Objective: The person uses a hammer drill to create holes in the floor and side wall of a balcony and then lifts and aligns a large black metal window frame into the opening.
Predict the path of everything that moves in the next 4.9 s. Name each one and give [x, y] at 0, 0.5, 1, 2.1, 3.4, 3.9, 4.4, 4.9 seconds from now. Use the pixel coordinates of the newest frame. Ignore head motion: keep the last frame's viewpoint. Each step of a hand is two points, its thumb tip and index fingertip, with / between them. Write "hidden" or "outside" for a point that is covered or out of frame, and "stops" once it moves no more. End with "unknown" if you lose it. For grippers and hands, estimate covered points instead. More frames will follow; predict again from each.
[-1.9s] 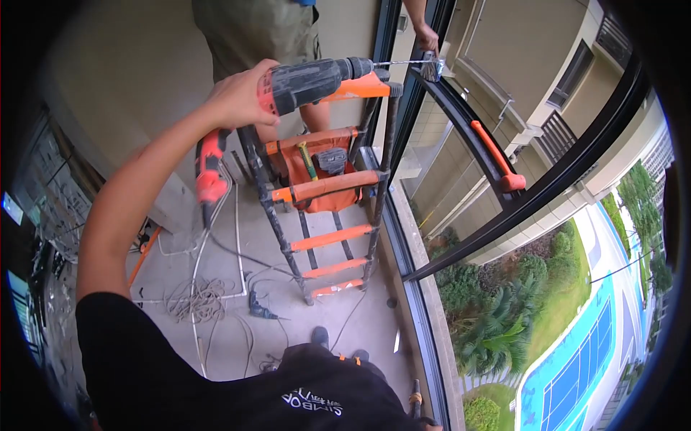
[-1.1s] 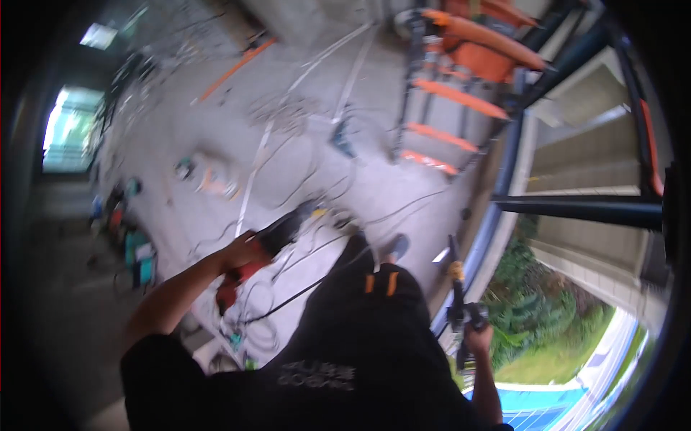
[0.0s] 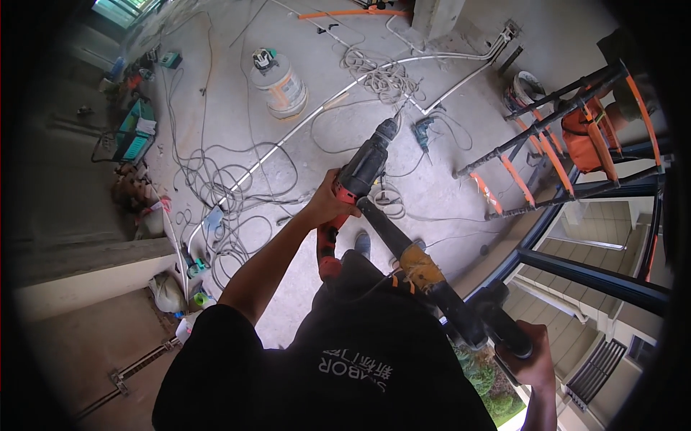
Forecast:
red and black hammer drill: [348, 190] [352, 195] [354, 182] [350, 178] [344, 177] [341, 176] [334, 175] [334, 173]
black cordless blower with yellow-taped nozzle: [445, 297] [442, 305] [453, 277] [445, 279] [431, 279] [432, 279] [438, 283] [447, 283]
left hand: [359, 214]/[347, 170] [360, 222]/[352, 177] [367, 205]/[354, 165] [364, 195]/[338, 159] [351, 190]/[333, 158] [351, 192]/[327, 157] [349, 190]/[329, 154] [335, 177]/[347, 171]
right hand: [503, 348]/[517, 348] [498, 363]/[509, 356] [512, 324]/[518, 315] [509, 330]/[521, 327] [501, 331]/[519, 331] [502, 331]/[520, 331] [512, 338]/[527, 335] [519, 357]/[546, 321]

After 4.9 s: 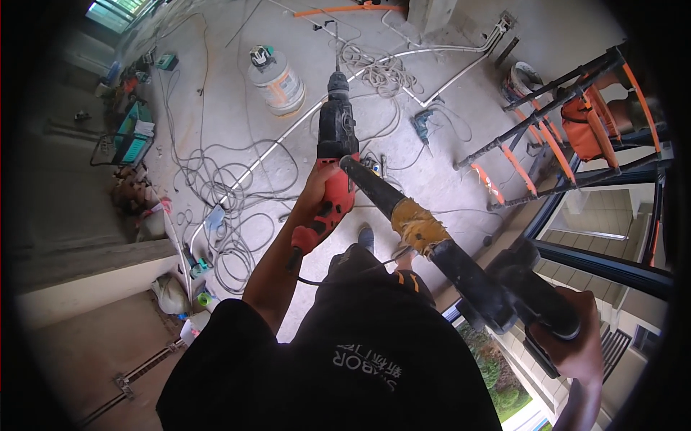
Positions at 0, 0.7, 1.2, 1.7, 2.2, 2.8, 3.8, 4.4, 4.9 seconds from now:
black cordless blower with yellow-taped nozzle: [458, 265] [470, 270] [467, 296] [463, 298] [464, 295] [470, 295] stops
left hand: [338, 164]/[350, 159] [317, 151]/[353, 158] [313, 147]/[350, 154] [316, 147]/[355, 155] stops
right hand: [534, 337]/[559, 298] [543, 345]/[567, 303] [548, 359]/[570, 321] [552, 355]/[569, 318] [554, 356]/[569, 317] [561, 352]/[579, 310] [560, 346]/[577, 306] [552, 350]/[574, 309] [551, 349]/[570, 310]

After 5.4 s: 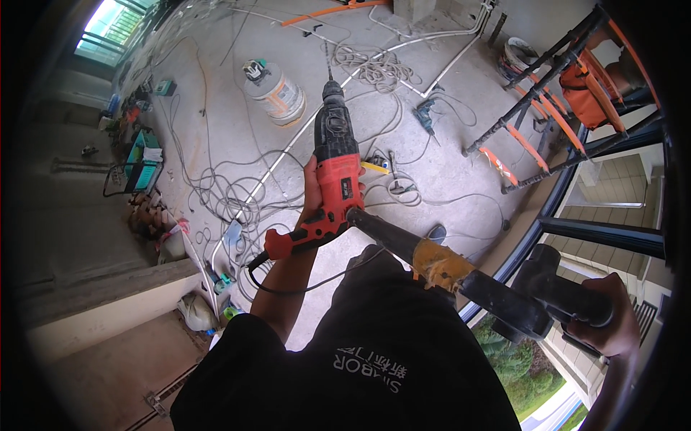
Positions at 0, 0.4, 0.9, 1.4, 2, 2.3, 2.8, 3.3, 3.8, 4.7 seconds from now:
red and black hammer drill: [338, 165] [341, 168] [347, 167] [348, 169] [350, 169] [351, 168] [352, 170] [351, 172] [349, 173] [337, 163]
black cordless blower with yellow-taped nozzle: [484, 291] [484, 293] [484, 296] [483, 292] [489, 289] [491, 288] [493, 289] [494, 265] [494, 264] [499, 291]
left hand: [312, 156]/[357, 159] [316, 157]/[358, 163] [323, 158]/[363, 167] [328, 158]/[365, 169] [330, 157]/[367, 168] [331, 157]/[369, 166] [329, 156]/[371, 170] [336, 157]/[367, 167] [331, 158]/[359, 165] [312, 160]/[357, 157]
right hand: [571, 333]/[590, 289] [572, 340]/[588, 296] [570, 341]/[588, 297] [575, 336]/[590, 290] [579, 330]/[596, 283] [580, 328]/[595, 284] [580, 331]/[596, 286] [586, 331]/[603, 282] [584, 330]/[604, 279] [584, 344]/[607, 303]

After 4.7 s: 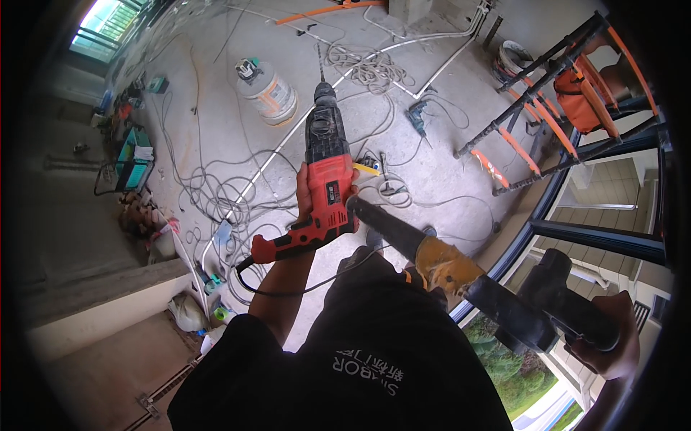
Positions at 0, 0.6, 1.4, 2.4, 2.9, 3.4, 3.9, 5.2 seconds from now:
red and black hammer drill: [329, 167] [331, 164] [333, 169] [351, 166] [337, 170] [340, 167] [347, 168] [359, 177]
black cordless blower with yellow-taped nozzle: [490, 297] [484, 303] [487, 294] [472, 300] [445, 295] [444, 296] [451, 296] [475, 274]
left hand: [304, 164]/[349, 161] [303, 161]/[353, 167] [318, 156]/[352, 160] [370, 162]/[335, 153] [359, 161]/[325, 161] [361, 158]/[326, 160] [358, 158]/[330, 165] [352, 162]/[360, 164]
right hand: [575, 351]/[598, 311] [577, 358]/[598, 314] [579, 346]/[595, 301] [555, 371]/[572, 334] [527, 370]/[544, 330] [528, 373]/[544, 339] [530, 373]/[548, 340] [541, 328]/[561, 299]

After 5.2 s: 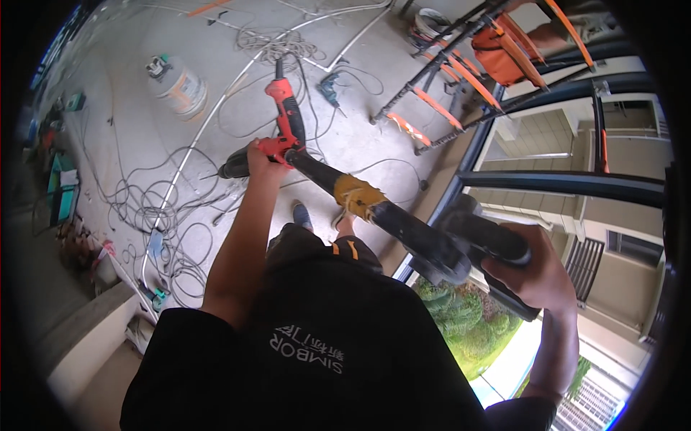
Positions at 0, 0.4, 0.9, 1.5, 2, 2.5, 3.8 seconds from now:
red and black hammer drill: [270, 152] [270, 152] [268, 157] [256, 170] [234, 223] [222, 256] [112, 206]
black cordless blower with yellow-taped nozzle: [402, 224] [389, 226] [381, 226] [367, 209] [331, 218] [267, 233] [337, 326]
left hand: [261, 138]/[269, 138] [261, 138]/[278, 132] [262, 141]/[278, 133] [241, 164]/[253, 189] [219, 221]/[230, 214] [208, 254]/[216, 249] [123, 224]/[116, 184]
right hand: [489, 268]/[504, 234] [479, 270]/[486, 256] [464, 266]/[477, 263] [460, 229]/[461, 213] [416, 195]/[411, 178] [341, 233]/[333, 211] [325, 342]/[330, 345]

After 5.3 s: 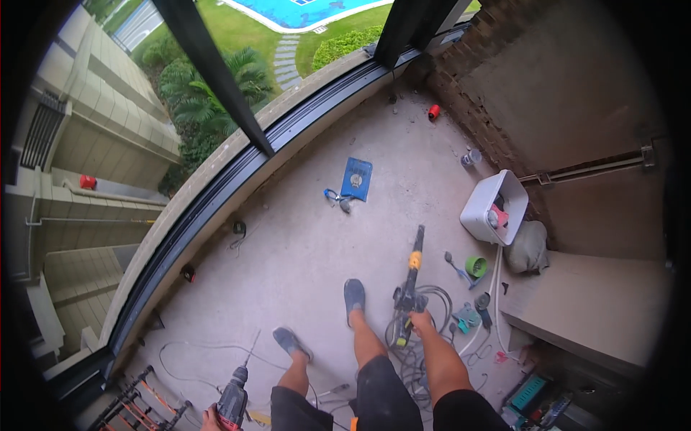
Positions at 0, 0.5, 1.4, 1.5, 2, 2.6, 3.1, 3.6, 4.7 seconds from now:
red and black hammer drill: [228, 418] [225, 379] [224, 399] [222, 391] [212, 393] [197, 397] outside outside outside
black cordless blower with yellow-taped nozzle: [408, 291] [387, 297] [376, 285] stops
left hand: outside/[206, 412] [235, 397]/[214, 365] [237, 403]/[221, 375] [240, 395]/[225, 373] [237, 373]/[226, 360] outside outside [278, 409]/[280, 394] [372, 365]/[367, 358]
right hand: [393, 315]/[402, 309] [379, 324]/[385, 319] [322, 341]/[320, 341] [280, 398]/[281, 389] [267, 424]/[258, 412] [213, 403]/[210, 398] [155, 418]/[153, 415] outside outside

